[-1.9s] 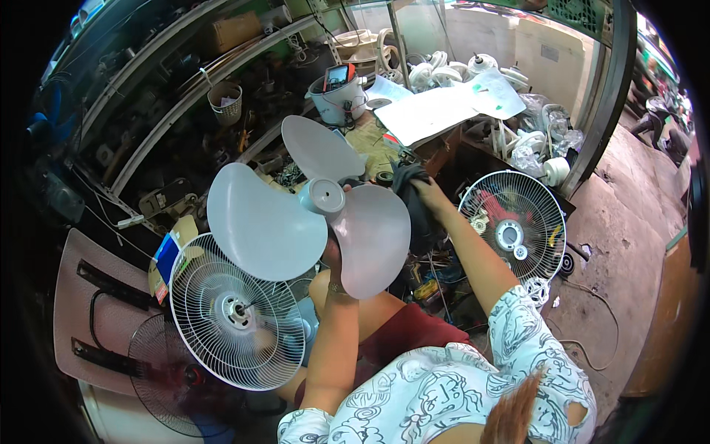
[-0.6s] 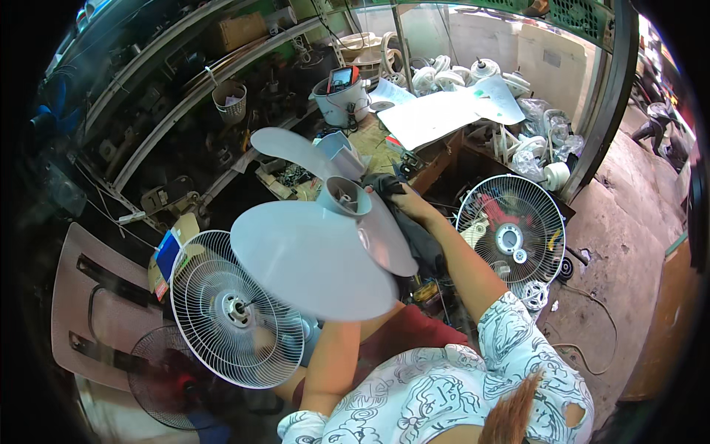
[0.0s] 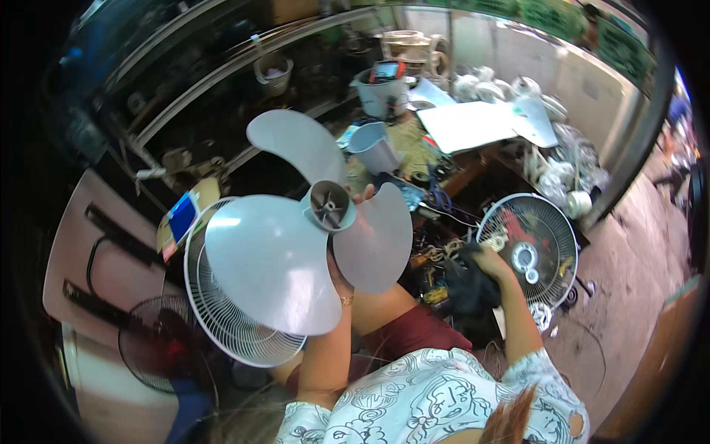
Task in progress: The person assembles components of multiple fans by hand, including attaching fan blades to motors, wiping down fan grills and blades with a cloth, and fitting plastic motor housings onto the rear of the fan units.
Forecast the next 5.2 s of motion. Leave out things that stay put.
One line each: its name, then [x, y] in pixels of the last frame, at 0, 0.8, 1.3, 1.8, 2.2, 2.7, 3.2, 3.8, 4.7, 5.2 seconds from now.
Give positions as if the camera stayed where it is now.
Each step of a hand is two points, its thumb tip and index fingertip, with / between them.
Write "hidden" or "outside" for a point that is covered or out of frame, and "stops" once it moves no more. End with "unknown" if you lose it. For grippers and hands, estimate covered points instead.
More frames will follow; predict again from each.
grey three-blade fan propeller: [327, 208] [331, 194] [312, 216] [335, 231] [294, 248] [313, 236] [310, 254] [297, 259] [250, 264] [268, 268]
black wiping cloth: [470, 291] hidden hidden hidden hidden hidden hidden hidden hidden [486, 322]
white blade lock cap: [531, 276] [531, 276] [531, 276] [531, 276] [531, 276] [531, 276] [531, 276] [531, 276] [531, 276] [531, 261]
left hand: [323, 220]/[358, 191] [343, 209]/[327, 205] [335, 269]/[313, 245] [331, 355]/[323, 323] [224, 351]/[214, 344] [201, 333]/[184, 323] [232, 316]/[199, 294] [231, 321]/[202, 291] [220, 322]/[196, 297] [231, 339]/[198, 322]
right hand: [468, 255]/[461, 246] [368, 254]/[377, 213] [323, 248]/[343, 190] [342, 254]/[341, 229] [311, 261]/[309, 226] [316, 261]/[313, 225] [324, 274]/[317, 241] [316, 278]/[304, 247] [285, 276]/[260, 262] [535, 252]/[542, 245]

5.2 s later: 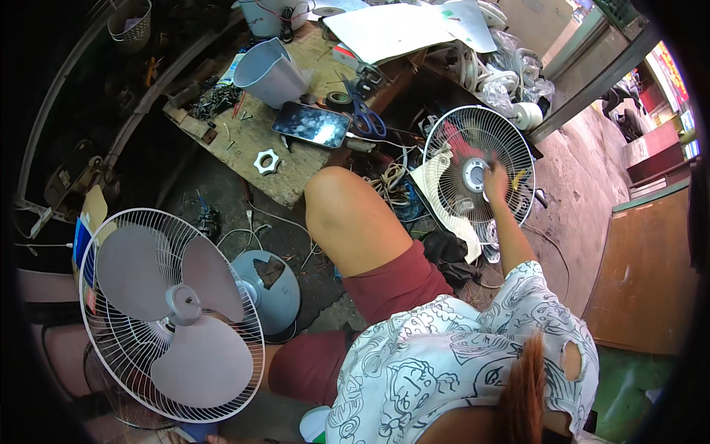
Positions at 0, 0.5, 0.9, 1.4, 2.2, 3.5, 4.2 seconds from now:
white blade lock cap: [486, 183] [482, 165] [250, 239] [201, 284] [190, 300] [187, 299] [192, 290]
left hand: [201, 417]/[162, 420] [231, 362]/[186, 360] [227, 362]/[189, 361] [226, 349]/[213, 338] [231, 351]/[212, 345] [205, 350]/[197, 337] [204, 350]/[201, 336]
right hand: [484, 169]/[491, 160] [486, 165]/[488, 152] [268, 214]/[257, 219] [206, 282]/[207, 271] [209, 304]/[195, 291] [207, 296]/[193, 273] [207, 293]/[197, 275]

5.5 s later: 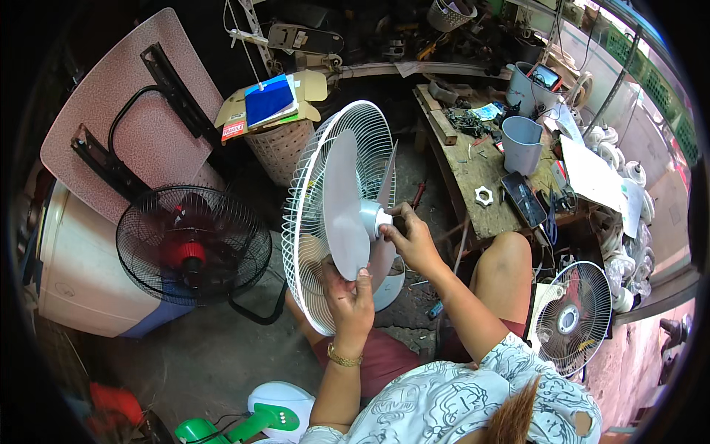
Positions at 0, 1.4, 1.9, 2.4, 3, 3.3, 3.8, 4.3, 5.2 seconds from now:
fan body with white rear grill: [333, 216] [333, 216] [333, 216] [333, 216] [333, 216] [333, 216] [333, 216] [341, 209] [323, 193]
left hand: [363, 267]/[349, 258] [376, 285]/[372, 272] [392, 286]/[382, 267] [392, 281]/[379, 260] [387, 280]/[379, 273] [383, 286]/[384, 290] [373, 295]/[378, 292] [324, 322]/[303, 305] [250, 269]/[253, 253]
right hand: [382, 234]/[388, 217] [387, 204]/[392, 209] [395, 195]/[395, 207] [394, 195]/[399, 202] [385, 196]/[393, 200] [383, 204]/[386, 201] [386, 190]/[389, 188] [395, 120]/[377, 127] [546, 271]/[556, 262]

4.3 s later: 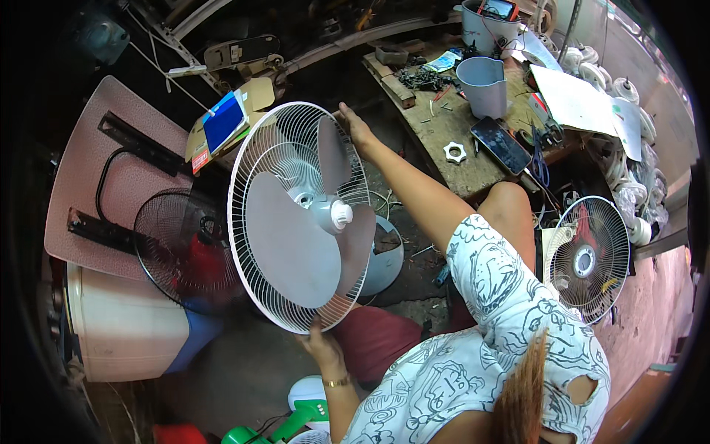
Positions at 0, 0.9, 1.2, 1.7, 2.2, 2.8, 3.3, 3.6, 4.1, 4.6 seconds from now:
black wiping cloth: hidden hidden [535, 314] [535, 314] [535, 314] [527, 303] [634, 300] [568, 252] [567, 244] [568, 251]
white front fan grill: [584, 261] [584, 261] [584, 261] [583, 262] [617, 253] [572, 159] [575, 250] [570, 269] [565, 265] [562, 264]
fan body with white rear grill: [302, 211] [290, 196] [310, 197] stops
left hand: [313, 319]/[294, 307] [244, 286]/[245, 271] [270, 318]/[238, 310] [557, 250]/[538, 249] [566, 249]/[558, 236] [531, 208]/[531, 186] [545, 254]/[546, 216] [537, 270]/[546, 228] [538, 265]/[544, 225] [532, 256]/[540, 228]
right hand: [333, 106]/[321, 118] [539, 218]/[548, 205] [593, 309]/[603, 315] [585, 323]/[585, 323] [617, 327]/[619, 325] [517, 331]/[519, 322] [591, 265]/[599, 249] [549, 233]/[561, 226] [564, 240]/[567, 228] [566, 242]/[565, 229]

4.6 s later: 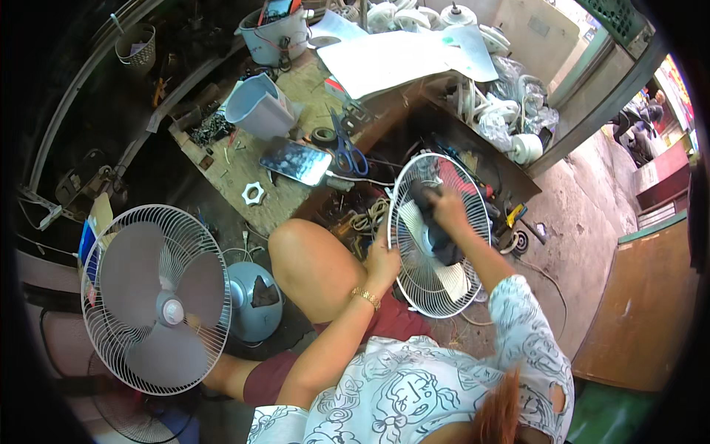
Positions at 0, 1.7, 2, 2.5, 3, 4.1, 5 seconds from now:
black wiping cloth: [435, 222] [442, 249] [442, 222] [428, 304] [472, 340] hidden hidden
white front fan grill: [437, 235] [429, 244] [429, 242] [435, 243] [421, 142] [246, 201] [186, 270]
left hand: [394, 246]/[390, 214] [391, 249]/[391, 214] [393, 248]/[391, 214] [397, 243]/[397, 212] [316, 202]/[290, 145] [96, 276]/[93, 249] [102, 390]/[108, 349]
right hand: [439, 206]/[431, 194] [442, 205]/[450, 196] [449, 193]/[445, 178] [420, 301]/[410, 276] [487, 264]/[488, 244] [385, 92]/[367, 80] [273, 146]/[257, 155]

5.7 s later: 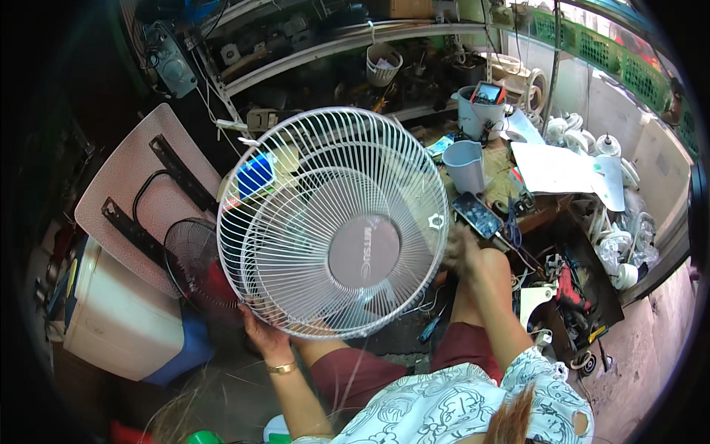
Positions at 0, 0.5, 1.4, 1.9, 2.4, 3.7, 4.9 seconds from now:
white front fan grill: [344, 231] [353, 225] [328, 258] [327, 260] [324, 255] stops
left hand: [240, 304]/[249, 289] [206, 337]/[233, 283] [254, 322]/[256, 320] [258, 327]/[259, 324] [269, 324]/[264, 318] [266, 319]/[265, 319] [290, 334]/[287, 327]
right hand: [471, 225]/[452, 224] [451, 193]/[435, 192] [343, 162]/[347, 166] [335, 168]/[344, 172] [347, 167]/[353, 163] [383, 182]/[379, 187] [383, 173]/[380, 172]

